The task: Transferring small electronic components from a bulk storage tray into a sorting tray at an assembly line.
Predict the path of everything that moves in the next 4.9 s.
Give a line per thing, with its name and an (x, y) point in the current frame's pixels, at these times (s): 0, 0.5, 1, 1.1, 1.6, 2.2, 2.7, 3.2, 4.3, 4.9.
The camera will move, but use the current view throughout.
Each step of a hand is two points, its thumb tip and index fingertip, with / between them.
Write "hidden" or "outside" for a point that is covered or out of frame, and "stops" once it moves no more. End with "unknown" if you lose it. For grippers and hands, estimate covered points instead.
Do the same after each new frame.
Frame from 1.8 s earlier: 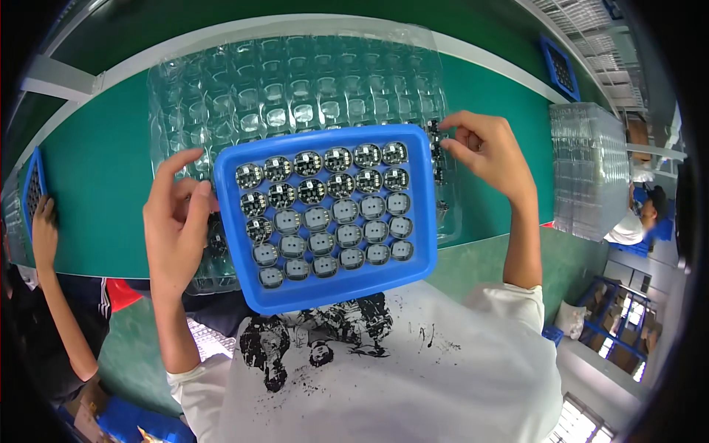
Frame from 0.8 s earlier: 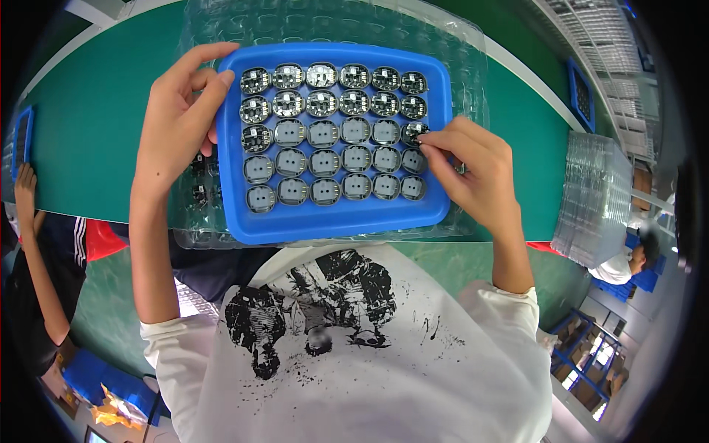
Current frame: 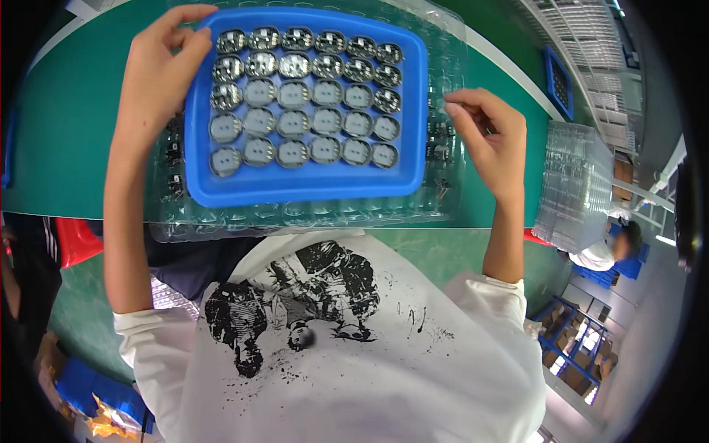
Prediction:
blue plastic sorting tray: (307, 105) (307, 42) (339, 89) (338, 90) (338, 90) (342, 76) (317, 7) (332, 28) (339, 23) (346, 20)
clear plastic storage tray: (307, 116) (307, 116) (307, 116) (307, 116) (307, 116) (307, 116) (307, 116) (326, 133) (328, 127) (328, 127)
small black circuit board: (387, 101) (383, 29) (413, 92) (413, 93) (415, 97) (418, 82) outside (398, 27) hidden hidden
small black circuit board: (440, 128) (440, 132) (418, 97) (418, 99) (414, 121) (415, 106) (387, 12) (399, 48) hidden hidden
left hand: (206, 32)/(214, 17) outside (247, 14)/outside (251, 15)/outside (251, 14)/outside outside outside outside outside outside
right hand: (445, 113)/(446, 101) (457, 135)/(456, 127) (437, 111)/(435, 102) (434, 116)/(434, 109) (424, 131)/(423, 126) (474, 117)/(474, 108) (455, 131)/(457, 121) (467, 154)/(466, 136) (401, 25)/(398, 17) (406, 25)/(405, 18)

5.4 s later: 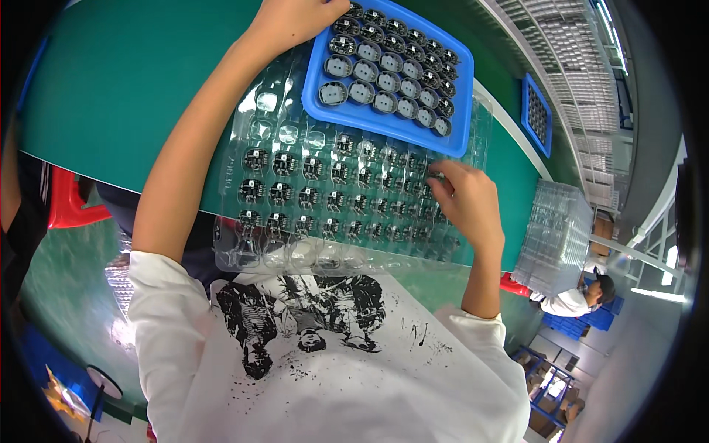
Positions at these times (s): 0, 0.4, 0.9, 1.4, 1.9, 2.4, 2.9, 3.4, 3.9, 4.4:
small black circuit board: (432, 172) (443, 136) (415, 70) (413, 69) (415, 74) (409, 68) (410, 68) (410, 68) (410, 68) hidden
small black circuit board: hidden hidden hidden hidden hidden (441, 180) (394, 64) (391, 61) (390, 59) hidden
right hand: (436, 182)/(436, 172) (451, 146)/(451, 139) (427, 76)/(426, 69) (425, 77)/(423, 70) (428, 80)/(427, 73) (452, 185)/(454, 172) (413, 65)/(413, 59) (404, 64)/(404, 59) (381, 139)/(378, 125) (391, 66)/(392, 59)

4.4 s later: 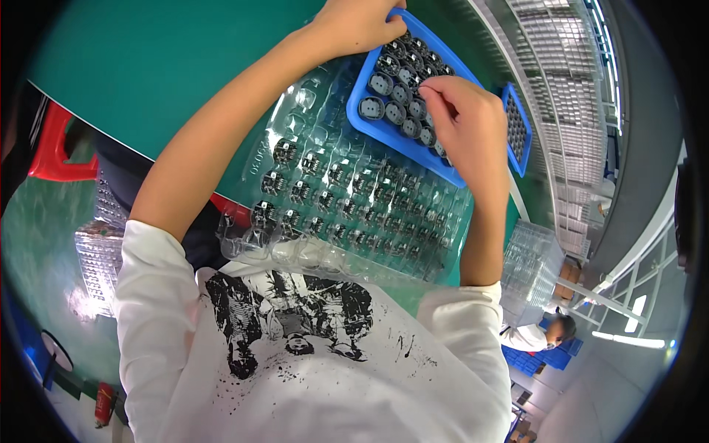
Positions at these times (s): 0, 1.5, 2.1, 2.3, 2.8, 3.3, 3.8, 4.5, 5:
right hand: (428, 95)/(430, 89) (421, 81)/(423, 77) (417, 81)/(418, 78) (418, 83)/(418, 80) (477, 100)/(477, 91) (421, 84)/(425, 77) (419, 78)/(419, 76) (318, 168)/(323, 162) (303, 166)/(310, 164)

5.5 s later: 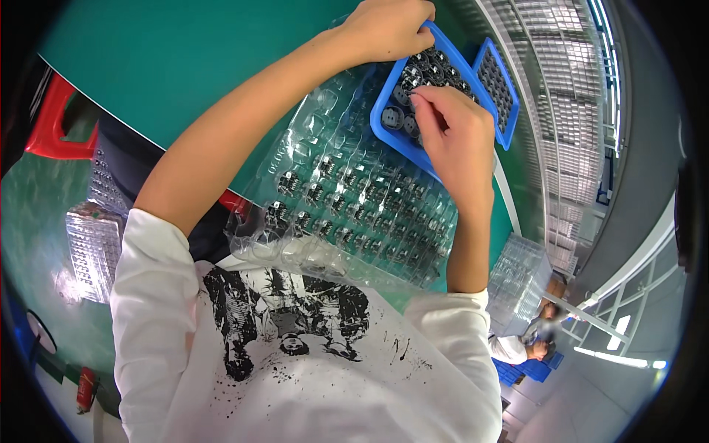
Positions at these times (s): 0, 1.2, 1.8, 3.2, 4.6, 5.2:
small black circuit board: hidden hidden hidden (431, 118) (421, 104) (421, 103)
small black circuit board: hidden hidden hidden hidden (381, 144) (395, 114)
right hand: (419, 99)/(420, 93) (412, 104)/(412, 99) (410, 105)/(409, 100) (437, 127)/(436, 121) (393, 160)/(390, 153) (408, 128)/(407, 118)

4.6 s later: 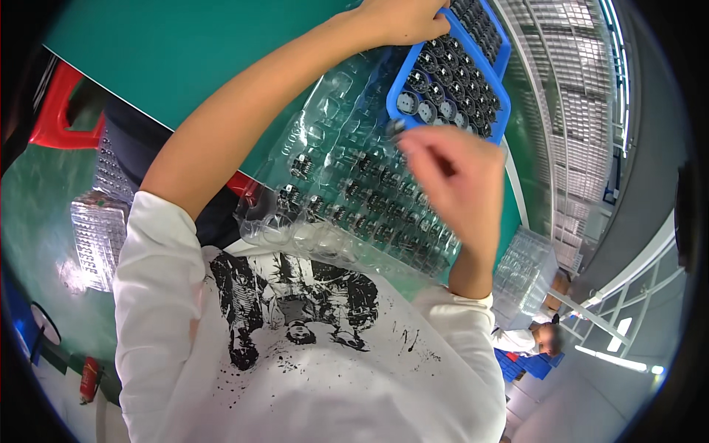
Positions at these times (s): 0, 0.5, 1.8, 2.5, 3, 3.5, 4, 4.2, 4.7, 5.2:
small black circuit board: (395, 130) (409, 101) (407, 103) (406, 103) (410, 101) (413, 100) (406, 101) stops
small black circuit board: (301, 167) (301, 167) (303, 166) (428, 112) (426, 111) (431, 110) (425, 110) stops
small black circuit board: (290, 197) (290, 197) (290, 197) (290, 197) (290, 197) (290, 197) (386, 145) (467, 113) (450, 111) (450, 111)
right hand: (406, 146)/(404, 139) (421, 115)/(421, 106) (322, 181)/(319, 174) (440, 123)/(442, 116) (430, 122)/(432, 117) (363, 188)/(368, 169) (406, 153)/(401, 147) (477, 122)/(479, 114) (458, 121)/(459, 114) (461, 121)/(460, 115)

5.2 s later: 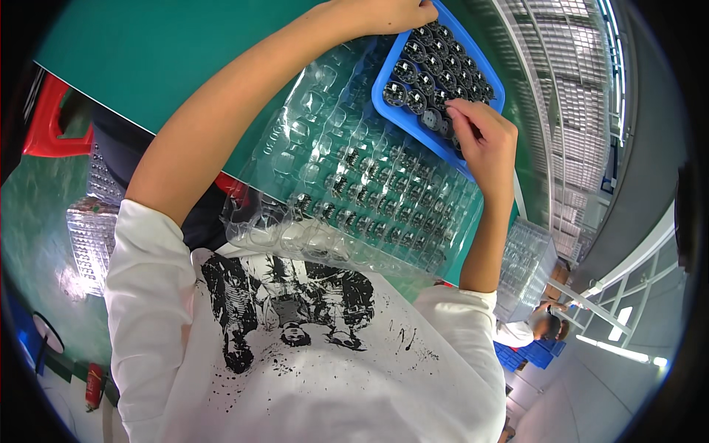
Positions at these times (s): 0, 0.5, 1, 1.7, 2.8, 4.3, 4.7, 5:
small black circuit board: (352, 156) (352, 156) (352, 156) (345, 156) (431, 117) stops
small black circuit board: hidden hidden (301, 203) (301, 203) (301, 203) (340, 186) (455, 113) (451, 111)
right hand: (453, 110)/(452, 104) (446, 108)/(446, 102) (449, 118)/(453, 112) (357, 178)/(359, 168) (445, 132)/(444, 122) (368, 196)/(359, 191) (468, 124)/(469, 117) (464, 119)/(466, 113)

